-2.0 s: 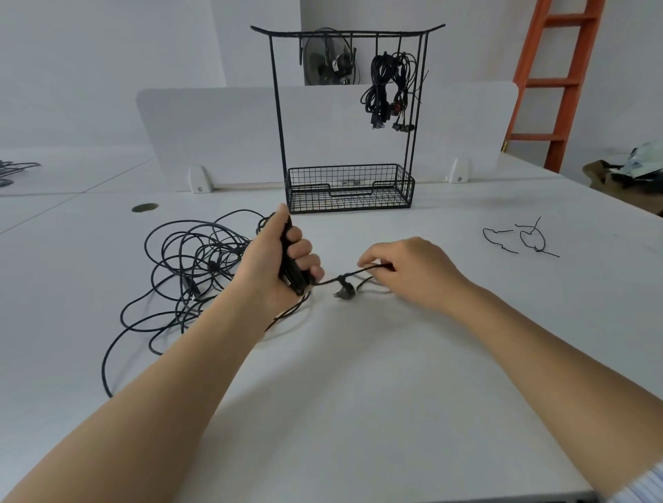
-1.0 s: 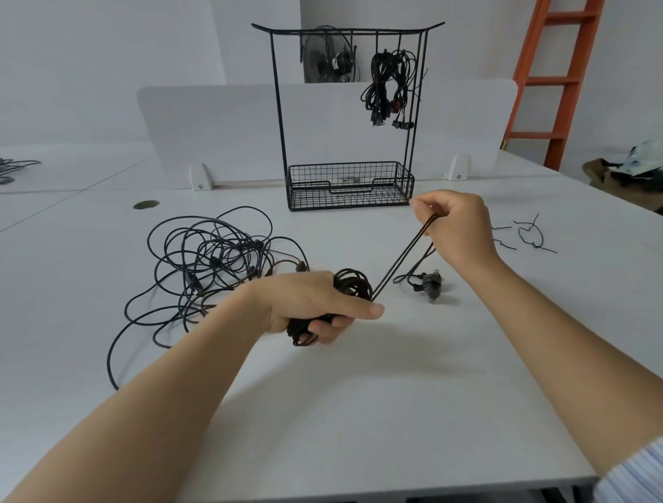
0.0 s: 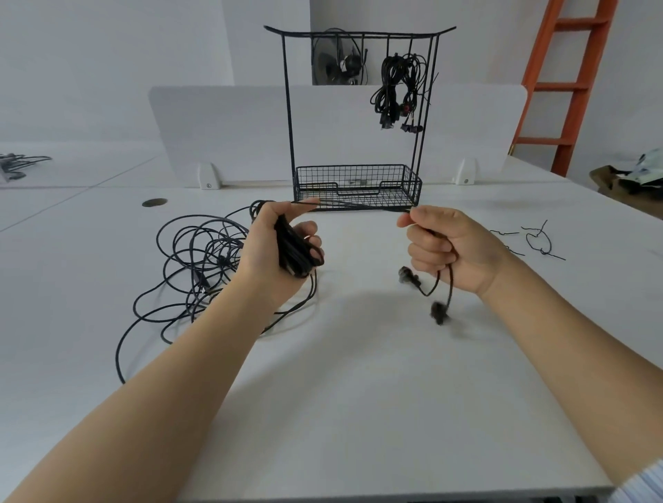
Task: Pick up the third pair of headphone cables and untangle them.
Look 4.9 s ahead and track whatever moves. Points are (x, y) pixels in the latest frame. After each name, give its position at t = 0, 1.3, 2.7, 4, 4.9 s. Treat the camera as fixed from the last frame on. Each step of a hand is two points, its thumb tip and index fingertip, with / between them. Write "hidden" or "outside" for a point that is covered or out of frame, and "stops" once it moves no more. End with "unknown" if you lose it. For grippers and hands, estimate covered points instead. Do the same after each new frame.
black wired earphones with red-accented earbuds: (295, 247) (321, 270) (293, 258) (274, 224) (280, 242)
left hand: (295, 205)/(319, 203) (357, 253)/(327, 276) (312, 235)/(290, 234) (290, 187)/(274, 203) (299, 205)/(281, 217)
right hand: (420, 212)/(399, 223) (451, 179)/(455, 177) (404, 243)/(401, 247) (364, 248)/(357, 226) (378, 248)/(380, 264)

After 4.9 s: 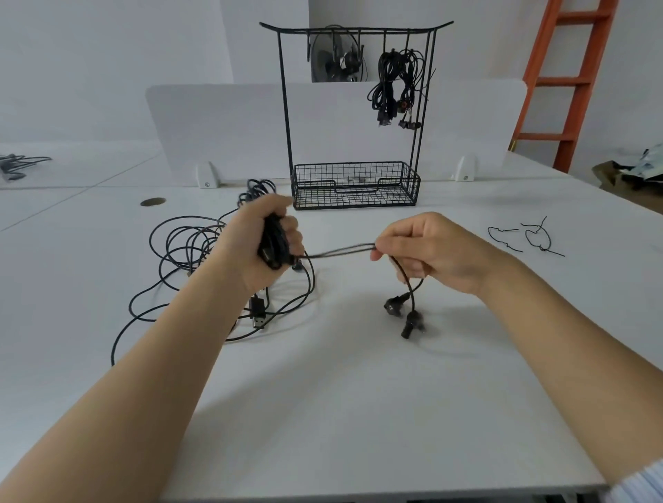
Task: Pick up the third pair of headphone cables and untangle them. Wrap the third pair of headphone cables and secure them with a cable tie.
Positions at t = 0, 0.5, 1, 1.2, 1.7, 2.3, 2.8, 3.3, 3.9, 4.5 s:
black wired earphones with red-accented earbuds: (275, 241) (312, 282) (319, 270) (319, 261) (294, 252) (320, 268) (357, 289) (380, 302) (343, 273) (355, 275)
thin black twist tie: (499, 239) (499, 239) (499, 239) (499, 239) (498, 236) (496, 235) (395, 135) (348, 173) (361, 264) (365, 247)
left hand: (294, 203)/(275, 215) (372, 296)/(321, 298) (357, 231)/(339, 273) (326, 206)/(356, 228) (278, 193)/(289, 225) (350, 240)/(335, 249) (393, 300)/(397, 293) (412, 308)/(402, 319) (367, 237)/(354, 276) (383, 259)/(358, 297)
right hand: (373, 245)/(375, 262) (370, 265)/(371, 270) (384, 250)/(377, 249) (356, 260)/(342, 241) (502, 224)/(494, 237) (521, 247)/(518, 245) (379, 200)/(380, 202) (373, 205)/(370, 206) (365, 266)/(372, 276) (363, 267)/(342, 250)

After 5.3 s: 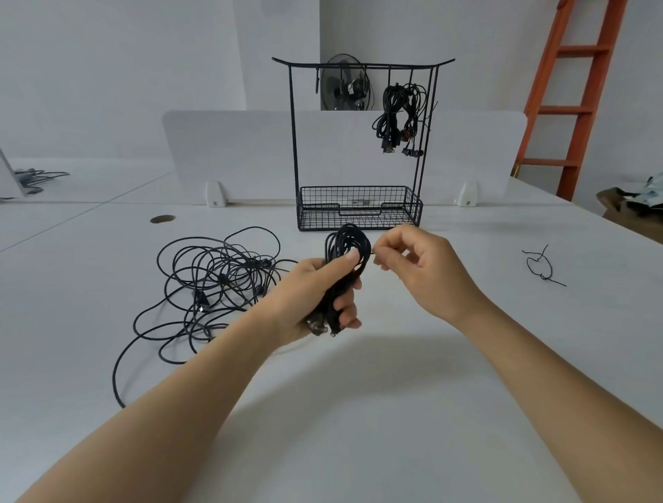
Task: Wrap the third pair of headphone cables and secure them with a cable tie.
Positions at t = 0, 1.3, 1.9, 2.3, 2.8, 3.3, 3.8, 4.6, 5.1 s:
black wired earphones with red-accented earbuds: (340, 278) (322, 270) (329, 277) (301, 257) (316, 270) (327, 283) (328, 285) (338, 285) (336, 285)
thin black twist tie: (370, 254) (348, 268) (351, 265) (334, 274) (339, 273) (345, 277) (349, 291) (357, 276) (343, 280)
left hand: (362, 254)/(356, 285) (339, 239)/(343, 269) (335, 237)/(374, 243) (328, 233)/(333, 242) (345, 258)/(362, 241) (354, 270)/(352, 292) (347, 280)/(344, 297) (364, 262)/(355, 291) (348, 244)/(346, 287)
right hand: (372, 249)/(373, 256) (352, 266)/(353, 275) (351, 265)/(342, 273) (361, 280)/(356, 291) (352, 277)/(348, 287) (344, 277)/(343, 287) (349, 283)/(360, 302) (357, 271)/(369, 289) (348, 271)/(361, 289)

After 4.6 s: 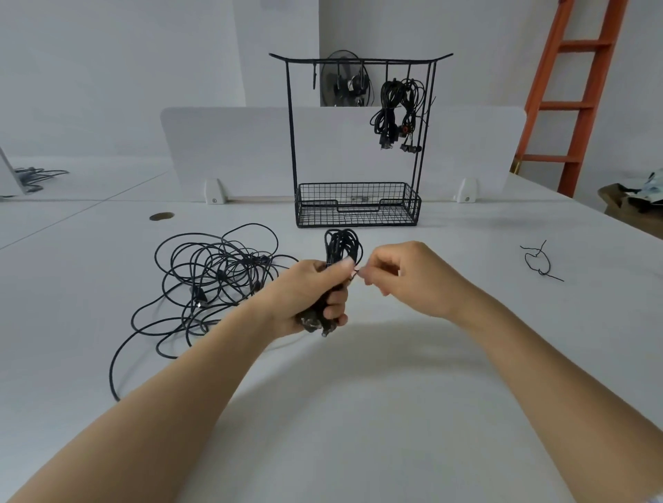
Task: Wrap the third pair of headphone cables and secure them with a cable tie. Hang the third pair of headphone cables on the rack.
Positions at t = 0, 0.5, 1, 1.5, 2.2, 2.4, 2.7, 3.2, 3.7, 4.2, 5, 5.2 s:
black wired earphones with red-accented earbuds: (335, 280) (333, 281) (361, 273) (346, 270) (365, 255) (347, 269) (349, 266) (358, 276) (349, 280) (329, 283) (357, 153) (365, 108)
thin black twist tie: (353, 272) (340, 275) (348, 266) (356, 257) (373, 244) (354, 262) (361, 260) (374, 278) (366, 275) (346, 276) (373, 145) (379, 107)
left hand: (360, 257)/(351, 286) (345, 240)/(343, 283) (379, 285)/(354, 254) (361, 264)/(362, 257) (325, 229)/(334, 225) (337, 228)/(349, 250) (343, 251)/(344, 241) (356, 264)/(360, 251) (351, 263)/(350, 238) (330, 257)/(322, 242) (361, 124)/(370, 119) (370, 82)/(378, 73)
right hand: (354, 266)/(366, 284) (344, 267)/(358, 284) (353, 271)/(352, 288) (356, 259)/(360, 259) (377, 234)/(380, 249) (361, 258)/(361, 259) (365, 250)/(369, 270) (371, 276)/(374, 286) (362, 273)/(370, 291) (382, 250)/(386, 280) (401, 258)/(396, 252) (400, 258)/(394, 250)

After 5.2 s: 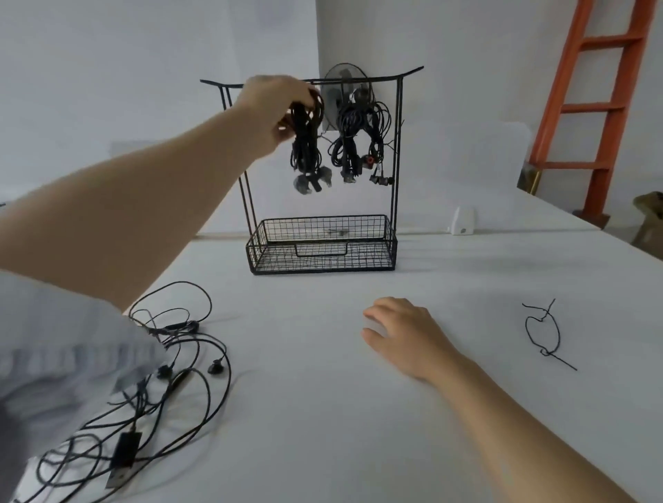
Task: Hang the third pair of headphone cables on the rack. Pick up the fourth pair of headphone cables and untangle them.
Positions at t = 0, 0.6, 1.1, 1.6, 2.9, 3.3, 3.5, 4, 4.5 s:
black wired earphones: (150, 404) (150, 404) (150, 404) (155, 387) (292, 398) (150, 311) (162, 340) (187, 400) (226, 418)
black wired earphones: hidden hidden hidden hidden hidden hidden hidden (83, 390) (56, 386)
left hand: (309, 107)/(316, 96) (310, 102)/(317, 93) (280, 111)/(299, 112) (176, 342)/(208, 322) (281, 418)/(265, 294) (96, 324)/(95, 324) unknown
right hand: (359, 323)/(357, 308) (358, 320)/(355, 302) (360, 321)/(357, 303) (366, 320)/(360, 300) outside outside unknown

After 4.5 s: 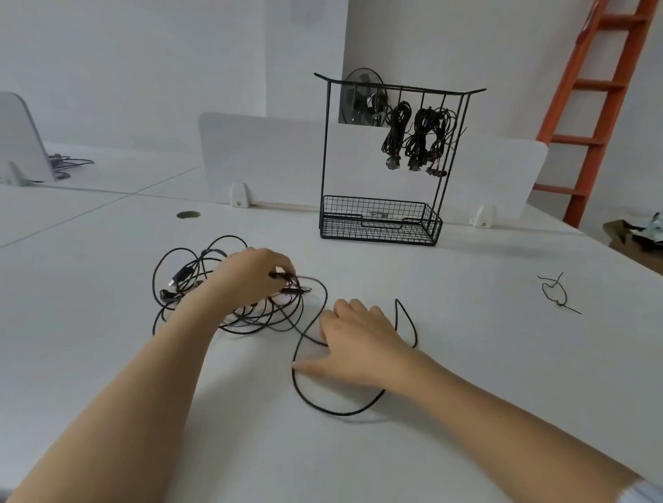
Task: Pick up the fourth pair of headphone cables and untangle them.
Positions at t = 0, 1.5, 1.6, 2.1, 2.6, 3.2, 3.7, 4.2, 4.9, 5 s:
black wired earphones: (321, 337) (415, 323) (418, 322) (400, 318) (431, 240) (426, 301) (405, 301) (393, 326) (403, 325) (400, 325)
black wired earphones: (218, 290) (235, 284) (237, 283) (222, 278) (230, 286) (237, 286) (214, 286) stops
left hand: (281, 276)/(295, 273) (249, 226)/(247, 241) (241, 220)/(241, 237) (163, 207)/(175, 202) (121, 229)/(126, 224) (146, 212)/(149, 203) (278, 251)/(297, 236) (280, 278)/(308, 266) (272, 262)/(280, 271) (273, 261)/(279, 272)
right hand: (296, 353)/(331, 337) (312, 319)/(335, 305) (320, 320)/(331, 308) (323, 327)/(339, 323) (462, 180)/(473, 177) (448, 204)/(440, 209) (448, 173)/(435, 172) (281, 328)/(312, 343) (274, 338)/(283, 360) (264, 353)/(287, 368)

